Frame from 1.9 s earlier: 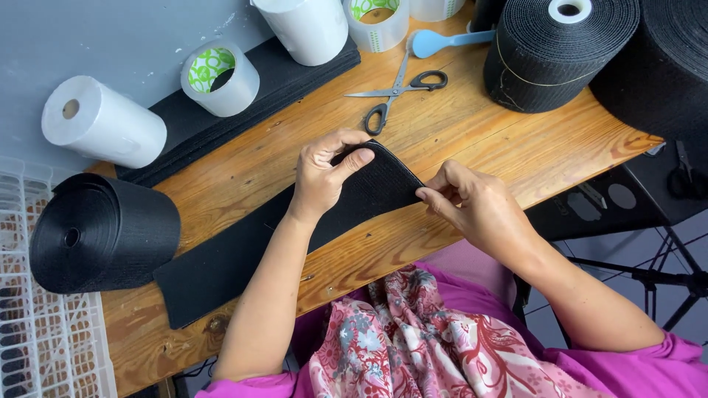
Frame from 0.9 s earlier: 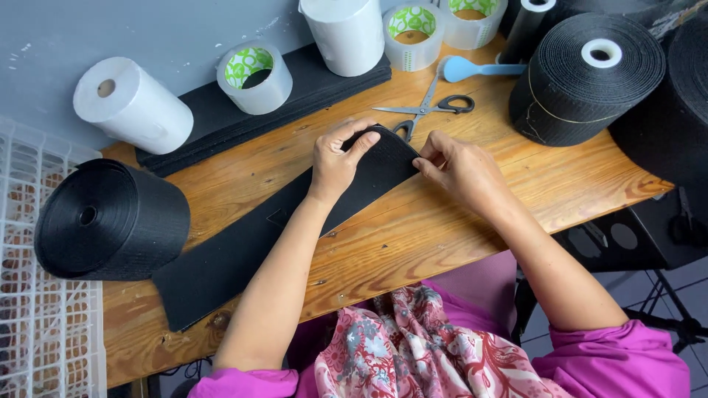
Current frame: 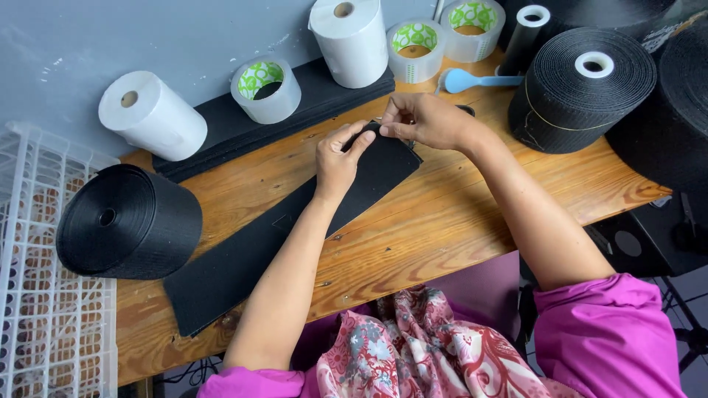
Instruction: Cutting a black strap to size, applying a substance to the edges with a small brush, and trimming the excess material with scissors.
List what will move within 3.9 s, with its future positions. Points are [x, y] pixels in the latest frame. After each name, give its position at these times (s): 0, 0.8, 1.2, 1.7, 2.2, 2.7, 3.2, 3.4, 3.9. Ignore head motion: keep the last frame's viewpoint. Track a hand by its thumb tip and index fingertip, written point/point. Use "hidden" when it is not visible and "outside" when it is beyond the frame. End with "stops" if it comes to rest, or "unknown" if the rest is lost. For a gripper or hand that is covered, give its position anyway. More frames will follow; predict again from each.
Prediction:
left hand: [375, 129]/[371, 120] [361, 127]/[354, 117] [367, 129]/[360, 119] [375, 132]/[372, 125] stops
right hand: [383, 133]/[390, 129] [404, 169]/[419, 164] [393, 154]/[402, 152] [382, 131]/[386, 127] [378, 125]/[381, 122] [382, 136]/[386, 133] [377, 129]/[385, 129] [400, 112]/[402, 121] [448, 119]/[448, 109]

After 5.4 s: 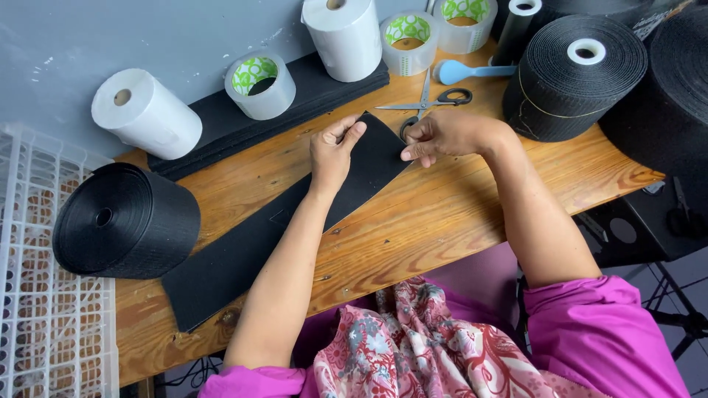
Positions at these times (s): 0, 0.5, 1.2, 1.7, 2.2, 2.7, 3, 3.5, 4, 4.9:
right hand: [404, 158]/[413, 161] [416, 166]/[420, 163] [405, 161]/[414, 170] [408, 157]/[418, 166] [409, 157]/[417, 167] [404, 150]/[416, 157] [403, 152]/[416, 155] [405, 157]/[416, 159] stops

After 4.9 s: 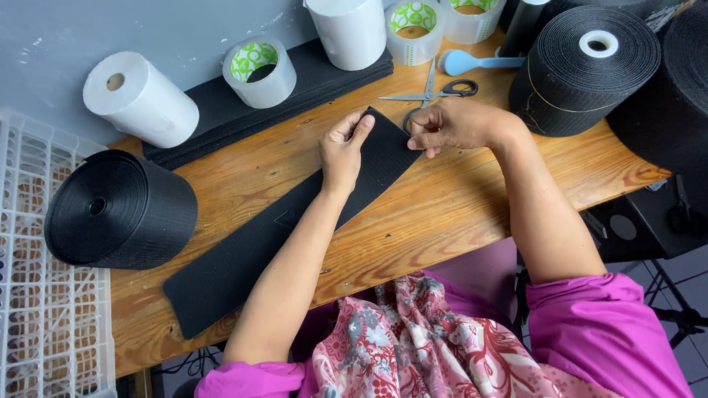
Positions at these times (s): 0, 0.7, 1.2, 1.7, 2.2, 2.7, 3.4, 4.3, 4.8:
black two-layer strap: [290, 222] [294, 217] [294, 217] [295, 218] [289, 208] stops

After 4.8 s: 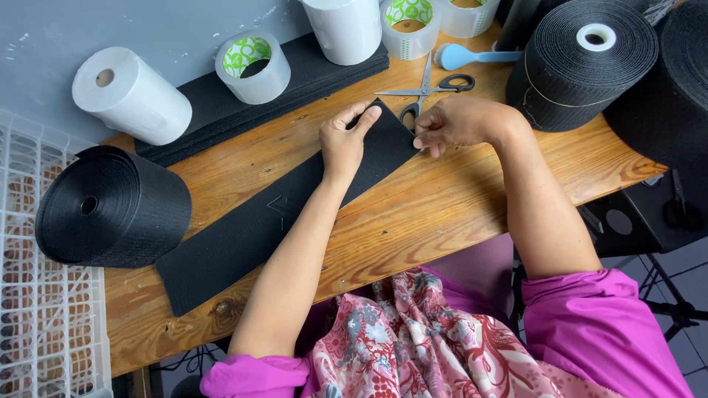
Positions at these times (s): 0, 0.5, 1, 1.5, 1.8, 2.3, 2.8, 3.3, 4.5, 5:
black two-layer strap: [287, 206] [287, 206] [286, 207] [287, 206] [287, 206] [334, 192] [346, 188] [356, 190] [355, 194] [352, 163]
left hand: [379, 105]/[373, 101] [377, 111]/[372, 102] [378, 111]/[373, 102] [378, 108]/[373, 103] [379, 107]/[373, 101] [335, 176]/[324, 166] [242, 250]/[222, 244] [234, 239]/[223, 238] [217, 250]/[218, 253] [218, 204]/[203, 226]
right hand: [420, 146]/[423, 152] [447, 93]/[454, 97] [404, 122]/[441, 87] [419, 102]/[446, 78] [388, 124]/[394, 119] [432, 76]/[449, 73] [491, 86]/[503, 82] [497, 125]/[501, 122] [509, 122]/[515, 119] [512, 112]/[519, 111]

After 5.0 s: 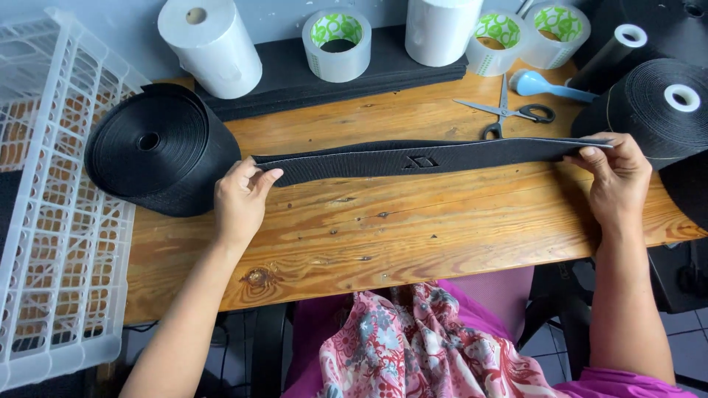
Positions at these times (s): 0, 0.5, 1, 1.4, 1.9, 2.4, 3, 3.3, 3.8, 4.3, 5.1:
black two-layer strap: [420, 160] [419, 150] [405, 135] [407, 140] [408, 138] [410, 147] [410, 142] [411, 146] [416, 152] [420, 167] [418, 169]
left hand: [278, 170]/[257, 188] [278, 156]/[273, 158] [266, 156]/[247, 139] [265, 155]/[241, 138] [267, 156]/[258, 156] [265, 154]/[257, 153] [263, 155]/[257, 151] [270, 155]/[266, 154] [274, 155]/[269, 155] [286, 160]/[278, 156] [283, 153]/[279, 157]
right hand: [585, 147]/[591, 147] [578, 134]/[584, 127] [553, 111]/[561, 109] [556, 111]/[564, 107] [561, 113]/[567, 110] [547, 138]/[562, 107] [454, 123]/[453, 110] [461, 131]/[461, 119] [437, 147]/[435, 129] [370, 144]/[368, 133] [375, 144]/[376, 133]

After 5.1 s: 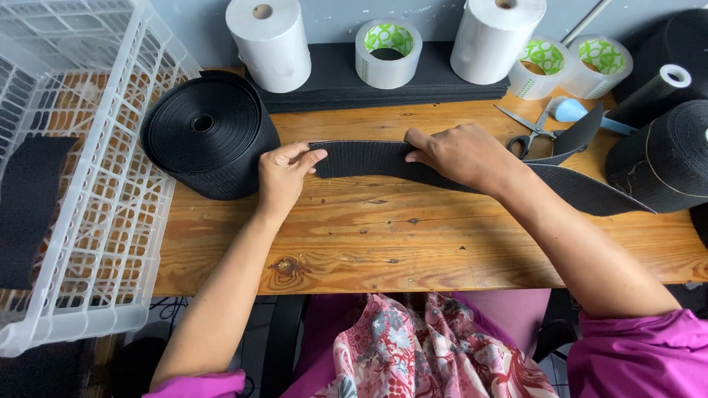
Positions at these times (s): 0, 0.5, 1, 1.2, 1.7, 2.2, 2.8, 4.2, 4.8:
left hand: [323, 151]/[318, 154] [322, 151]/[317, 153] [322, 150]/[315, 151] [325, 151]/[317, 151] [324, 156]/[317, 169] [324, 156]/[317, 168] [326, 156]/[311, 161] [320, 154]/[313, 153] [322, 155]/[316, 155]

